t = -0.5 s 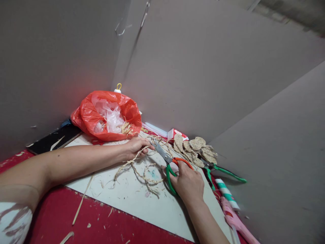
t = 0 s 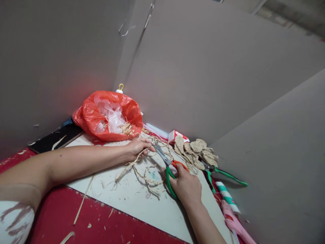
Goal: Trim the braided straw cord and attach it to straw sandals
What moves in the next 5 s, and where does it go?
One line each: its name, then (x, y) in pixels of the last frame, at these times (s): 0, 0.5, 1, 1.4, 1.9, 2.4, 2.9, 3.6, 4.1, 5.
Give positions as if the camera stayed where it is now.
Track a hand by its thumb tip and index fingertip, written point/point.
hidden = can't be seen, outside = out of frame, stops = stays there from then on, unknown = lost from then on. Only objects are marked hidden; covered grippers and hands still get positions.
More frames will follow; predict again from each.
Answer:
scissors with green and orange handles: (168, 164) (166, 165) (168, 165) (170, 164) (189, 164) (184, 165) (190, 164) (195, 165) (175, 164) (169, 164)
braided straw cord: (142, 163) (141, 163) (142, 163) (142, 162) (145, 165) (154, 173) (156, 174) (163, 174) (141, 161) (137, 163)
left hand: (152, 147)/(152, 145) (151, 147)/(150, 147) (153, 146)/(152, 146) (152, 144)/(151, 146) (156, 148)/(155, 148) (168, 169)/(165, 165) (166, 167)/(164, 176) (159, 175)/(162, 174) (155, 150)/(157, 148) (124, 154)/(133, 149)
right hand: (167, 169)/(173, 167) (165, 169)/(171, 167) (166, 170)/(172, 168) (168, 169)/(174, 173) (177, 164)/(180, 169) (167, 167)/(172, 169) (175, 164)/(177, 166) (178, 163)/(182, 166) (169, 167)/(176, 170) (169, 171)/(176, 166)

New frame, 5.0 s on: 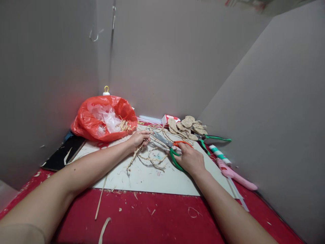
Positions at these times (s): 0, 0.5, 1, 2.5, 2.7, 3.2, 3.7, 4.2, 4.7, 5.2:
scissors with green and orange handles: (170, 145) (170, 147) (174, 145) (171, 148) (172, 147) (175, 148) (176, 145) (177, 143) (198, 135) (199, 136)
braided straw cord: (144, 149) (147, 150) (148, 148) (147, 149) (148, 149) (149, 148) (151, 150) (168, 155) (173, 154) (174, 153)
left hand: (131, 145)/(137, 140) (153, 139)/(153, 135) (150, 138)/(152, 134) (150, 139)/(151, 135) (150, 138)/(152, 134) (152, 137)/(153, 137) (155, 140)/(157, 140) (169, 158)/(172, 162) (166, 151)/(167, 153) (170, 146)/(170, 153)
right hand: (171, 150)/(176, 145) (170, 152)/(175, 150) (175, 149)/(179, 148) (172, 152)/(175, 150) (173, 151)/(177, 150) (172, 154)/(175, 155) (171, 149)/(175, 153) (174, 149)/(176, 148) (186, 143)/(190, 142) (186, 142)/(192, 141)

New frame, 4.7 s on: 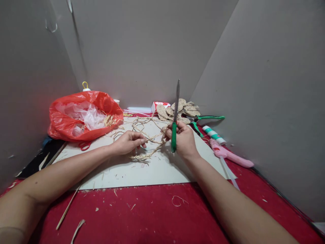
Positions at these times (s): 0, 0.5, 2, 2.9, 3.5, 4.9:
scissors with green and orange handles: (175, 121) (176, 121) (167, 126) (157, 134) (159, 131) (160, 135)
braided straw cord: (152, 144) (152, 144) (148, 147) (143, 146) (145, 147) (135, 137)
left hand: (145, 142)/(147, 144) (146, 137)/(148, 145) (149, 145)/(152, 146) (147, 137)/(143, 137) (149, 144)/(145, 138) (132, 125)/(132, 122)
right hand: (165, 131)/(169, 129) (164, 130)/(170, 128) (153, 134)/(160, 134) (147, 142)/(152, 140) (149, 141)/(153, 139) (161, 139)/(165, 135)

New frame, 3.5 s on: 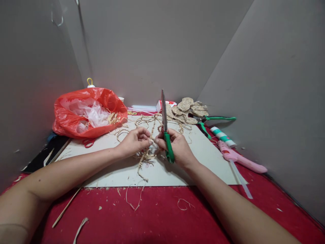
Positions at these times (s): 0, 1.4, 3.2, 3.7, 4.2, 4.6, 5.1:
scissors with green and orange handles: (166, 131) (166, 134) (163, 135) (162, 134) stops
braided straw cord: (150, 146) (139, 136) (137, 139) stops
left hand: (154, 144)/(150, 138) (137, 123)/(136, 120) (139, 124)/(136, 123) stops
right hand: (154, 141)/(159, 138) (167, 139)/(170, 134) (163, 140)/(168, 135) (163, 139)/(167, 134) (159, 142)/(164, 137) stops

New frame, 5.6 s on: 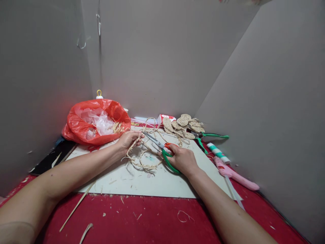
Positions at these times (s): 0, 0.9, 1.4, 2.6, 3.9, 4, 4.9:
scissors with green and orange handles: (162, 148) (168, 142) (178, 139) hidden (161, 148) (161, 147) (168, 144)
braided straw cord: (141, 149) (152, 154) (158, 155) (145, 148) (142, 150) (142, 150) (153, 156)
left hand: (142, 136)/(142, 133) (154, 148)/(152, 146) (162, 156)/(157, 156) (143, 135)/(141, 135) (147, 136)/(143, 136) (147, 136)/(143, 135) (159, 149)/(155, 153)
right hand: (161, 153)/(166, 148) (158, 148)/(163, 147) (164, 144)/(170, 145) unknown

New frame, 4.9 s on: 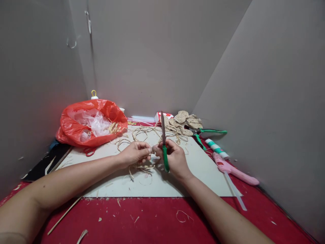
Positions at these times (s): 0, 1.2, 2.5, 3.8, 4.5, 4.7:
scissors with green and orange handles: (164, 143) (170, 138) (159, 146) (161, 144) (159, 146) (158, 146)
braided straw cord: (150, 156) (147, 153) (141, 150) stops
left hand: (155, 149)/(152, 153) (149, 140)/(148, 144) (141, 133)/(140, 134) (139, 132)/(141, 133) (139, 132)/(137, 134) (139, 133)/(136, 135)
right hand: (155, 149)/(160, 149) (161, 143)/(166, 146) (158, 151)/(164, 147) (159, 150)/(166, 151) (158, 152)/(164, 147) (158, 152)/(164, 147)

